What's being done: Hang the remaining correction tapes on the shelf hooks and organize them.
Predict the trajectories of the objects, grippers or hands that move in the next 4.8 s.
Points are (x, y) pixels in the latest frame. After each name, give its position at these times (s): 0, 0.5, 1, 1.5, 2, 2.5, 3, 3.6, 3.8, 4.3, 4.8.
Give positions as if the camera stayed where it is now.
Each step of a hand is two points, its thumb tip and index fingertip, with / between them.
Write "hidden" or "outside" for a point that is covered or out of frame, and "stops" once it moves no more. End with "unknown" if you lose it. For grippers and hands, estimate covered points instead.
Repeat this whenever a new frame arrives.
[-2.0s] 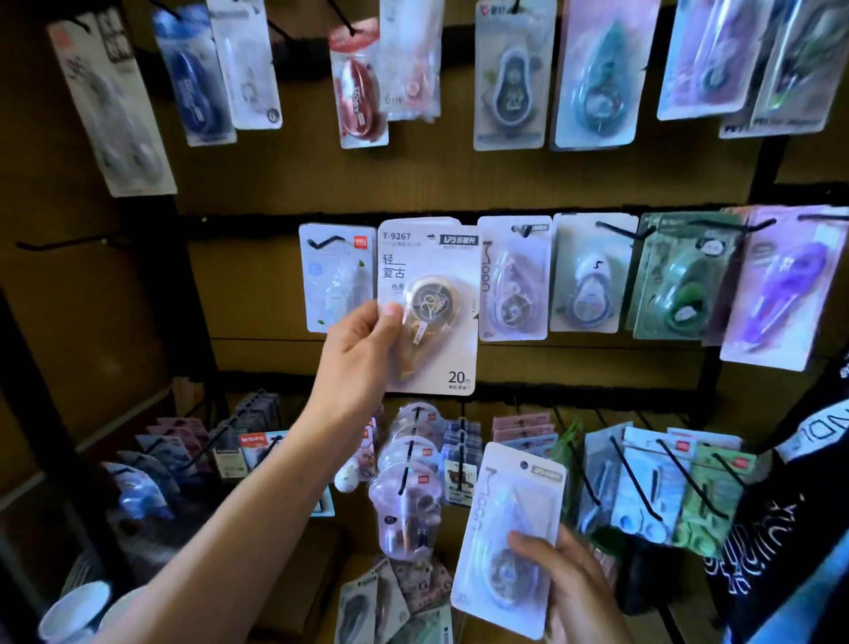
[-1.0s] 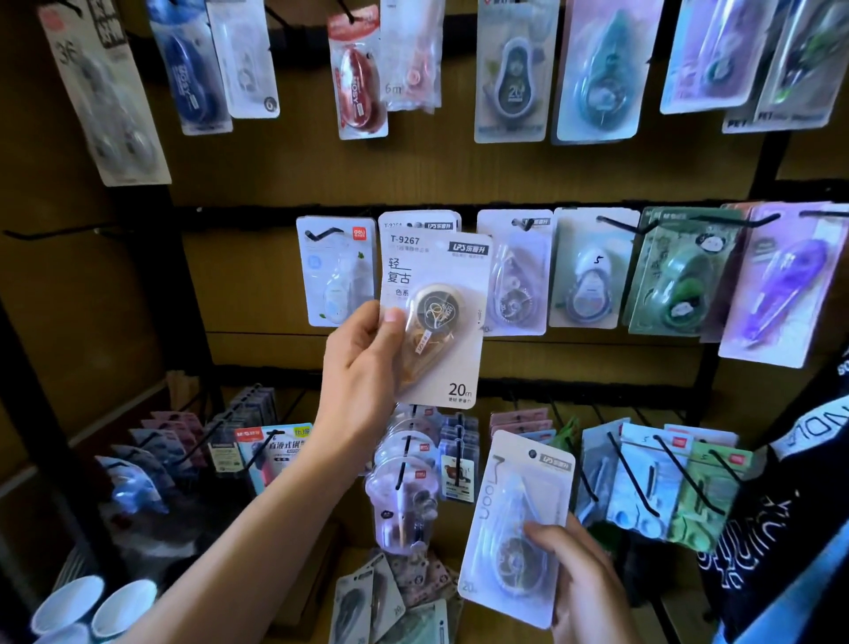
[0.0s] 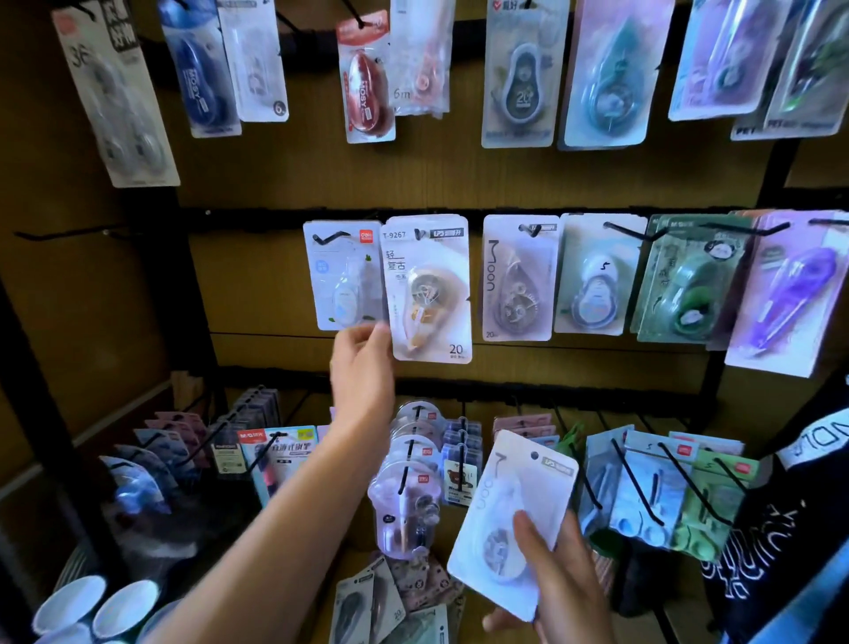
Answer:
lavender-blue Moon correction tape pack: (513, 524) (493, 485) (266, 306) (232, 266) (257, 275) stops
lavender-grey Moon correction tape pack: (520, 277) (520, 277) (520, 277) (520, 277) (520, 277) (520, 277) (523, 276) (543, 300) (331, 349) (222, 275) (221, 272)
left hand: (382, 337)/(384, 336) (455, 543)/(456, 537) (241, 333)/(257, 323) (192, 287)/(179, 255) (236, 303)/(215, 276) (255, 386)/(242, 359) (335, 419)/(330, 394) (288, 444)/(285, 423) (282, 449)/(276, 428) (258, 445)/(250, 428) (242, 446)/(236, 429)
right hand: (510, 508)/(517, 472) (469, 566)/(471, 500) (428, 560)/(459, 484) (431, 548)/(470, 486) (434, 574)/(458, 508) (460, 522)/(476, 481) (517, 311)/(553, 304) (531, 351)/(543, 337) (336, 399)/(356, 382) (229, 307)/(235, 304) (225, 305)/(225, 304)

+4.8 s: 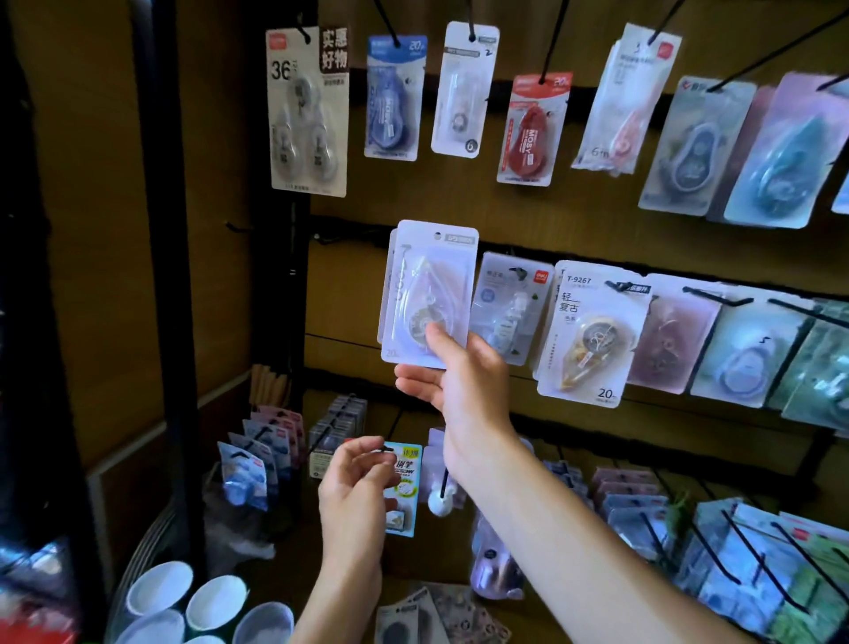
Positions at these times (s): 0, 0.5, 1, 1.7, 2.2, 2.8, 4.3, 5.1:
green Moon correction tape pack: outside outside outside outside outside outside outside (455, 464)
pink T-9267 correction tape pack: (430, 617) (430, 617) (430, 617) (430, 617) (430, 617) (430, 617) outside (625, 361)
left hand: (387, 461)/(386, 444) (385, 468)/(385, 450) (366, 488)/(368, 470) outside outside outside (426, 635)/(424, 633) (470, 466)/(465, 451)
right hand: (427, 326)/(424, 325) (413, 319)/(412, 324) (445, 417)/(435, 432) outside outside outside outside (637, 386)/(629, 377)

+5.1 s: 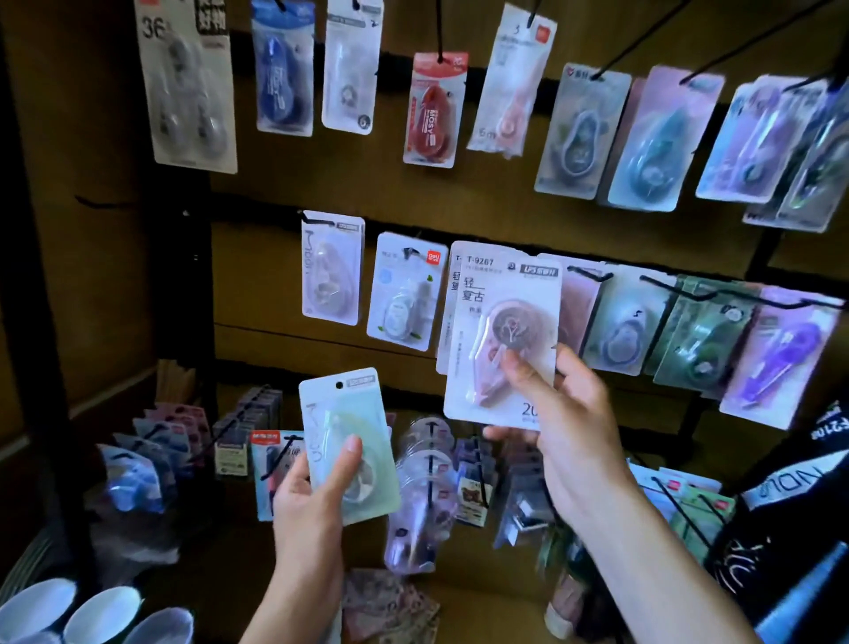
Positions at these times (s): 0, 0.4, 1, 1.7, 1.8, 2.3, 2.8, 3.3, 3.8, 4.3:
green Moon correction tape pack: (349, 446) (355, 452) (366, 461) (422, 452) (437, 458) (532, 402) (549, 396) (490, 393) (457, 406) (473, 418)
pink T-9267 correction tape pack: (503, 335) (503, 335) (488, 310) stops
pink Moon correction tape pack: (580, 303) (580, 303) (580, 303) (580, 303) (580, 303) (580, 303) (580, 303) (580, 303) (574, 317) (669, 352)
left hand: (359, 446)/(358, 432) (364, 451)/(363, 436) (357, 478)/(362, 441) (429, 486)/(422, 452) (438, 495)/(436, 460) (468, 494)/(456, 466) (487, 485)/(475, 450) (501, 427)/(504, 403) (468, 437)/(471, 412) (489, 442)/(472, 393)
right hand: (504, 358)/(502, 350) (505, 346)/(502, 339) (484, 372)/(493, 382) (441, 488)/(439, 469) (455, 493)/(450, 475) (548, 442)/(541, 431) (555, 436)/(552, 432) (561, 352)/(583, 341) (569, 342)/(570, 337) (667, 396)/(645, 391)

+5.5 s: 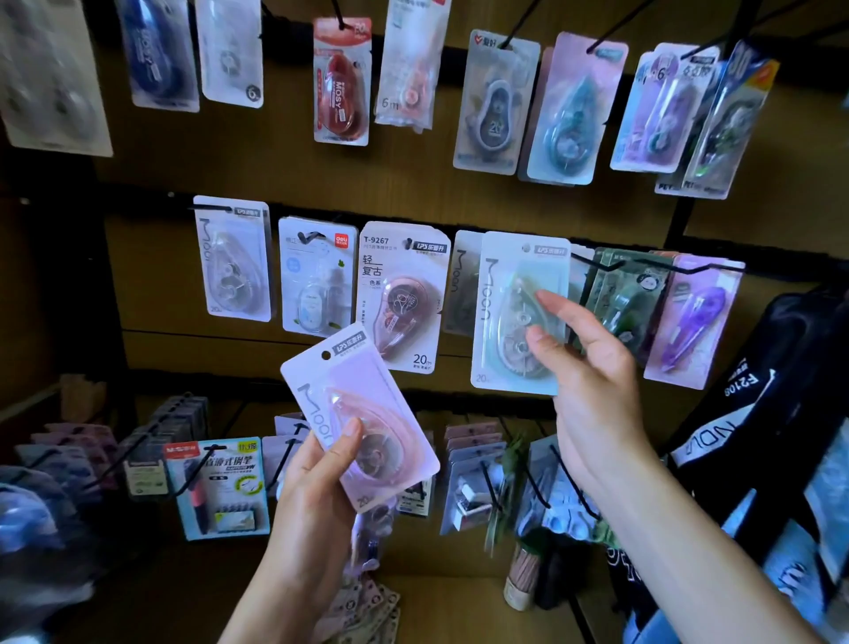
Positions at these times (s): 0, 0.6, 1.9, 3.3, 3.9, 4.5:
green Moon correction tape pack: (520, 313) (488, 298) hidden (464, 291) stops
blue-grey T-9267 correction tape pack: hidden hidden outside (412, 499) (420, 311) (407, 300)
pink Moon correction tape pack: (359, 417) (357, 434) outside (307, 524) (268, 430) (291, 428)
left hand: (359, 428)/(377, 403) (369, 442)/(375, 419) outside (312, 509)/(338, 491) (267, 423)/(297, 407) (289, 429)/(313, 407)
right hand: (524, 334)/(533, 294) (495, 304)/(496, 276) outside (375, 576)/(384, 516) (420, 355)/(416, 336) (400, 339)/(398, 333)

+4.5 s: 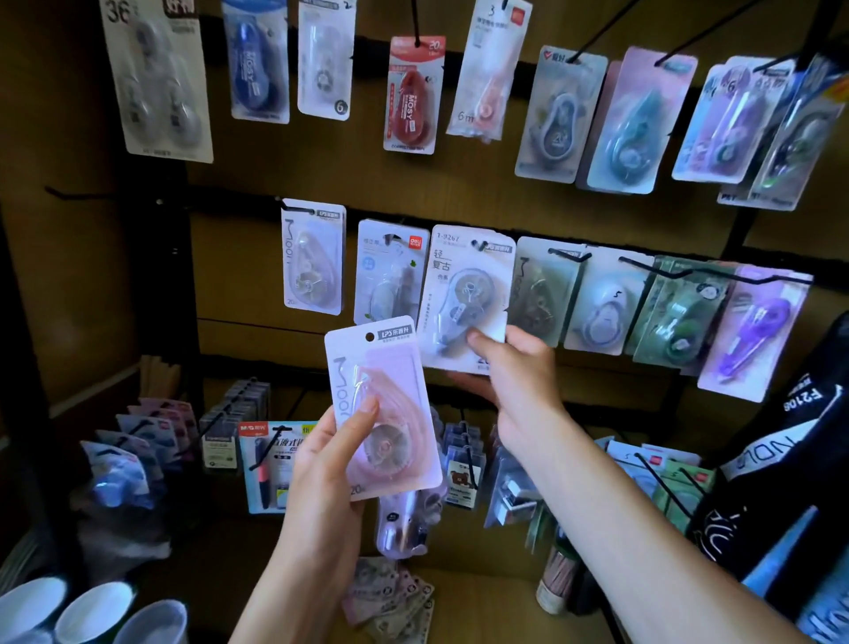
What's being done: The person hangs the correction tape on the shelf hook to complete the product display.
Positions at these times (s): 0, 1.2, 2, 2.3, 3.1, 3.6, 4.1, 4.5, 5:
pink Moon correction tape pack: (383, 408) (575, 345) (578, 311) (580, 316) (553, 292) stops
purple cartoon correction tape pack: (374, 578) (374, 578) (374, 578) (374, 578) (374, 578) (374, 578) (354, 575) (345, 588) outside
pink cartoon correction tape pack: (365, 607) (365, 607) (365, 607) (365, 607) (365, 607) (365, 607) (355, 610) (354, 608) outside
left hand: (378, 409)/(393, 393) (454, 438)/(468, 443) (444, 448)/(463, 453) (443, 450)/(462, 453) (324, 542)/(333, 531) outside outside outside outside
right hand: (467, 336)/(465, 330) (599, 346)/(593, 343) (597, 316)/(590, 317) (600, 320)/(595, 319) (561, 476)/(554, 473) (415, 625)/(415, 622) (352, 620)/(371, 557) (362, 601)/(361, 570) outside/(315, 620)

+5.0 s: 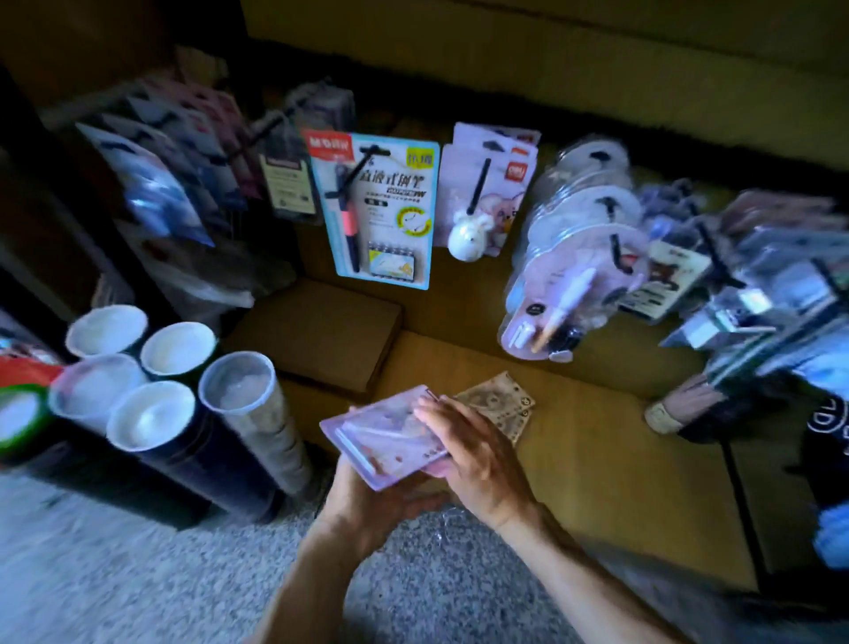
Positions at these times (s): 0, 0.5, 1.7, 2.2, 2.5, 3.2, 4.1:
purple cartoon correction tape pack: (387, 437) (477, 505) hidden hidden hidden hidden hidden
pink cartoon correction tape pack: (438, 466) (453, 286) (446, 236) (462, 205) (461, 212) (465, 216) (717, 168)
left hand: (415, 449)/(400, 440) (515, 400)/(534, 313) (540, 247)/(523, 181) (549, 209)/(488, 111) (530, 225)/(474, 124) (478, 179)/(474, 120) outside
right hand: (428, 447)/(419, 403) (600, 446)/(530, 315) (722, 455)/(679, 373) unknown

